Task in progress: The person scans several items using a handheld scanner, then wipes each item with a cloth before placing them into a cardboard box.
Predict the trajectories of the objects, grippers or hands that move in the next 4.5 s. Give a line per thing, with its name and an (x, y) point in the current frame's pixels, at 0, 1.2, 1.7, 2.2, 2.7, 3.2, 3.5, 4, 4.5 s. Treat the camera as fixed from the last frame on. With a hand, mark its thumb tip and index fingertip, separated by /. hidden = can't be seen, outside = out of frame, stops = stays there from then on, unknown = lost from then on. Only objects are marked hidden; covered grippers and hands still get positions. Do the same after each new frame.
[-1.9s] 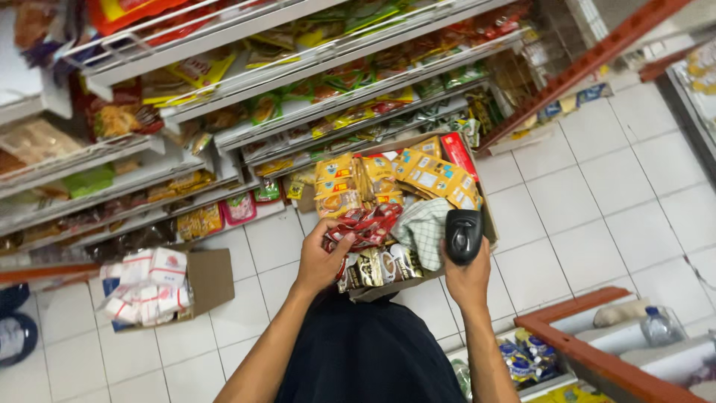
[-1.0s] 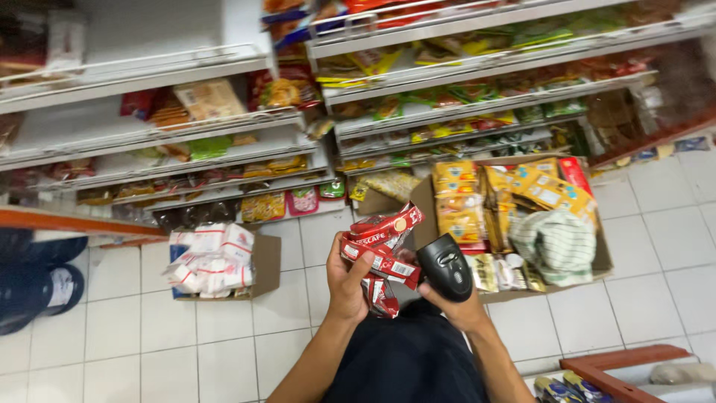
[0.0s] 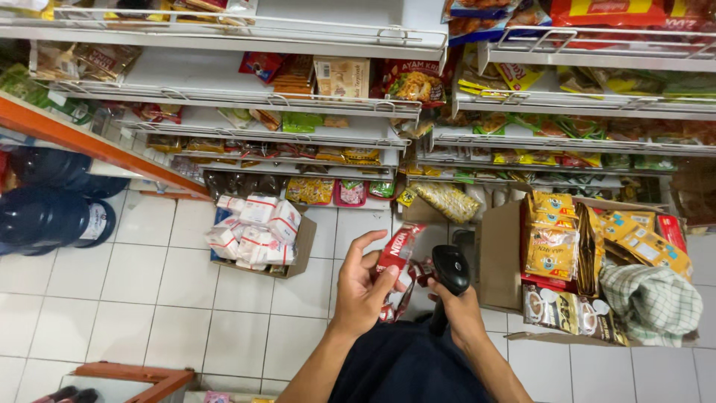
black handheld barcode scanner: (450, 271) (459, 258) (472, 264) (481, 257) (486, 253) (489, 241) (490, 239) (490, 254) (512, 252)
strip of red Nescafe coffee sachets: (398, 263) (432, 246) (441, 257) (433, 273) (438, 257) (437, 263) (427, 244) (433, 221) (426, 208)
left hand: (397, 267)/(387, 233) (399, 258)/(395, 256) (408, 261)/(401, 259) (427, 278)/(434, 271) (447, 281)/(442, 271) (436, 272)/(430, 278) (428, 244)/(430, 255) (442, 241)/(442, 229) (443, 220)/(434, 200)
right hand: (431, 283)/(433, 273) (438, 268)/(444, 260) (449, 266)/(454, 253) (447, 266)/(459, 247) (443, 269)/(457, 246) (449, 254)/(463, 237) (450, 252)/(466, 231) (454, 262)/(463, 248) (489, 264)/(488, 253)

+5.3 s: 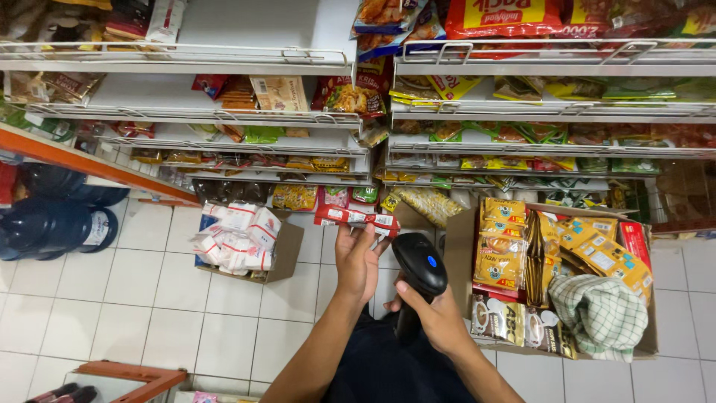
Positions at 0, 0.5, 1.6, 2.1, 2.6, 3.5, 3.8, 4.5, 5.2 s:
black handheld barcode scanner: (420, 266) (442, 279) (444, 253) (438, 243) (420, 245) (418, 239) (412, 239) (387, 265) (394, 245)
strip of red Nescafe coffee sachets: (357, 221) (392, 217) (405, 225) (389, 244) (369, 240) (387, 210) (382, 205) (378, 206) (359, 239)
left hand: (369, 226)/(365, 211) (393, 226)/(393, 217) (409, 232)/(391, 207) (397, 260)/(399, 229) (369, 223)/(369, 217) (372, 239)/(379, 230) (364, 226)/(368, 218) (362, 222)/(363, 216) (363, 237)/(362, 221)
right hand: (399, 286)/(398, 278) (456, 299)/(451, 270) (418, 262)/(424, 251) (408, 252)/(419, 232) (384, 260)/(398, 240) (384, 243)/(398, 228) (382, 247)/(393, 239) (388, 282)/(399, 269) (363, 261)/(374, 240)

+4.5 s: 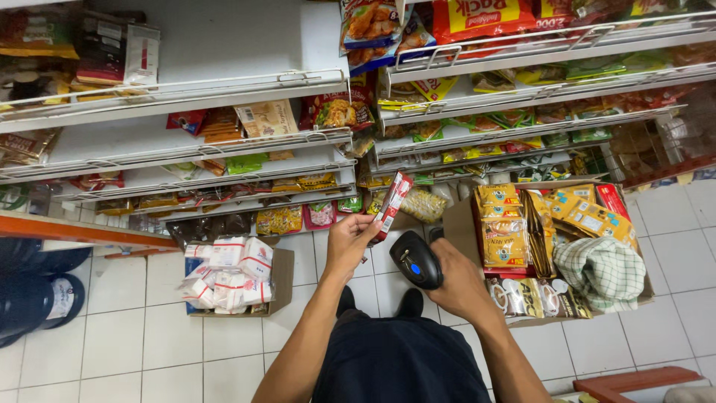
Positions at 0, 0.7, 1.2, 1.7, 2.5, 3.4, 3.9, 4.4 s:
black handheld barcode scanner: (416, 260) (418, 239) (417, 238) (433, 221) (427, 219) (419, 266) (423, 267) (445, 240)
strip of red Nescafe coffee sachets: (390, 206) (384, 240) (385, 242) (395, 242) (374, 239) (372, 229) (393, 239) (408, 258)
left hand: (379, 225)/(377, 219) (388, 237)/(384, 223) (390, 248)/(384, 221) (400, 271)/(390, 239) (373, 246)/(384, 247) (375, 239)/(373, 229) (394, 246)/(376, 223) (399, 262)/(395, 240)
right hand: (421, 276)/(430, 261) (391, 261)/(396, 239) (391, 254)/(397, 235) (405, 236)/(417, 212) (407, 237)/(411, 224) (434, 294)/(426, 259) (399, 286)/(405, 244) (413, 267)/(420, 249)

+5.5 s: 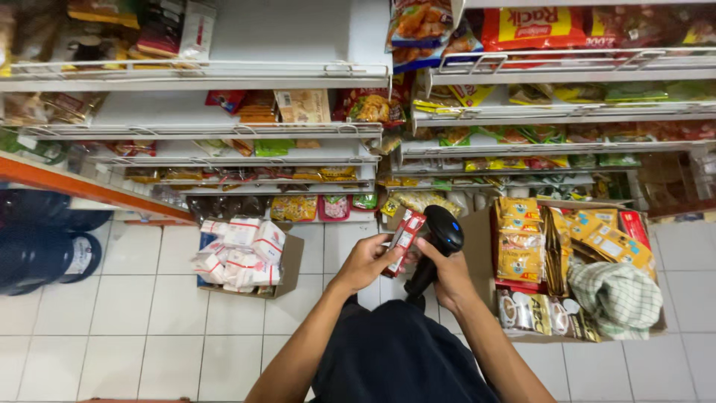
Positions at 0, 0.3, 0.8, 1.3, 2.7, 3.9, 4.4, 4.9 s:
black handheld barcode scanner: (442, 233) (440, 233) (433, 257) (435, 240) (441, 231) (415, 241) (396, 237) (377, 251)
strip of red Nescafe coffee sachets: (403, 240) (390, 224) (392, 221) (390, 217) (386, 237) (379, 241) (354, 233) (331, 235)
left hand: (400, 251)/(406, 240) (391, 221)/(398, 217) (393, 222)/(395, 218) (390, 219)/(393, 217) (384, 228)/(393, 228) (382, 244)/(384, 240) (365, 240)/(363, 229) (327, 232)/(334, 220)
right hand: (420, 241)/(424, 233) (421, 248)/(427, 237) (454, 280)/(441, 245) (416, 258)/(425, 240) (414, 242)/(422, 230) (394, 259)/(397, 246) (376, 250)/(386, 239) (357, 265)/(361, 264)

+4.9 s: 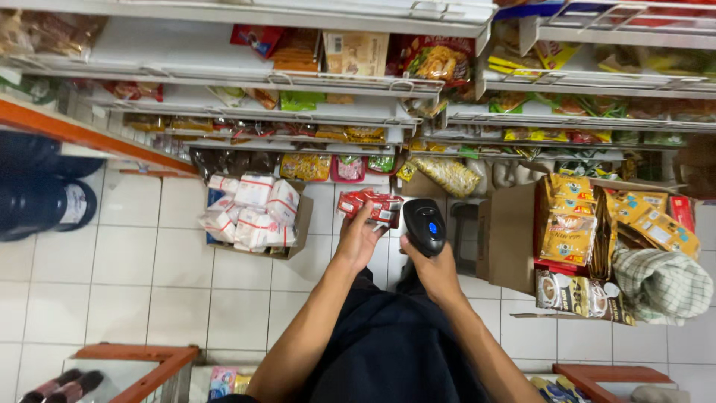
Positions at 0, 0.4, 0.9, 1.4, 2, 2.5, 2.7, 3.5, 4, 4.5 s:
black handheld barcode scanner: (424, 227) (393, 245) (414, 237) (416, 223) (425, 224) (420, 229) (425, 223) (414, 217) (418, 213) (418, 219)
strip of red Nescafe coffee sachets: (370, 207) (352, 201) (358, 207) (365, 215) (378, 223) (381, 230) (385, 231) (364, 218) (364, 214) (356, 206)
left hand: (368, 204)/(373, 190) (349, 196)/(356, 183) (350, 197)/(366, 194) (362, 204)/(372, 206) (359, 203)/(382, 218) (371, 209)/(398, 228) (369, 215)/(393, 226) (375, 224)/(370, 205) (376, 217)/(376, 206) (355, 207)/(360, 194)
right hand: (402, 242)/(405, 240) (373, 256)/(374, 258) (389, 251)/(395, 241) (388, 241)/(394, 235) (392, 239)/(398, 233) (389, 241)/(396, 229) (393, 235)/(401, 226) (391, 231)/(396, 224) (390, 227)/(398, 221) (395, 230)/(396, 233)

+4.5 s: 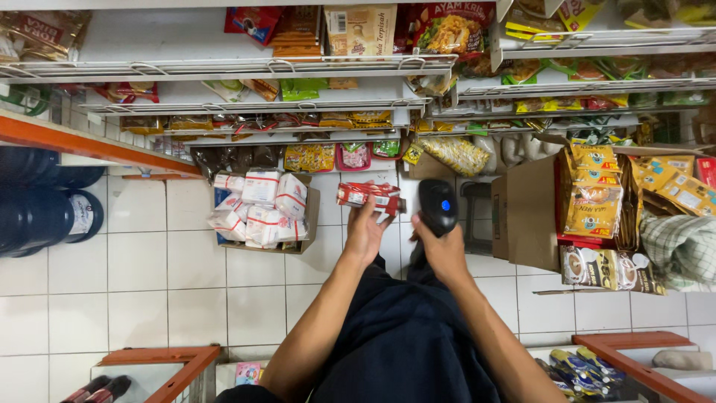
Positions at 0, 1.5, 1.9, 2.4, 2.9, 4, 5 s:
black handheld barcode scanner: (437, 207) (438, 210) (445, 212) (433, 210) (429, 206) (420, 219) (425, 214)
strip of red Nescafe coffee sachets: (370, 198) (378, 204) (389, 212) (389, 214) (387, 213) (376, 218) (388, 210)
left hand: (370, 199)/(374, 185) (348, 194)/(376, 193) (365, 194)/(393, 208) (369, 201)/(385, 202) (378, 208)/(386, 196) (364, 193)/(374, 191) (379, 206)/(383, 193)
right hand: (414, 220)/(415, 223) (409, 222)/(418, 203) (410, 223)/(413, 207) (404, 223)/(411, 219) (405, 222)/(410, 216) (401, 241)/(412, 226) (399, 233)/(410, 216)

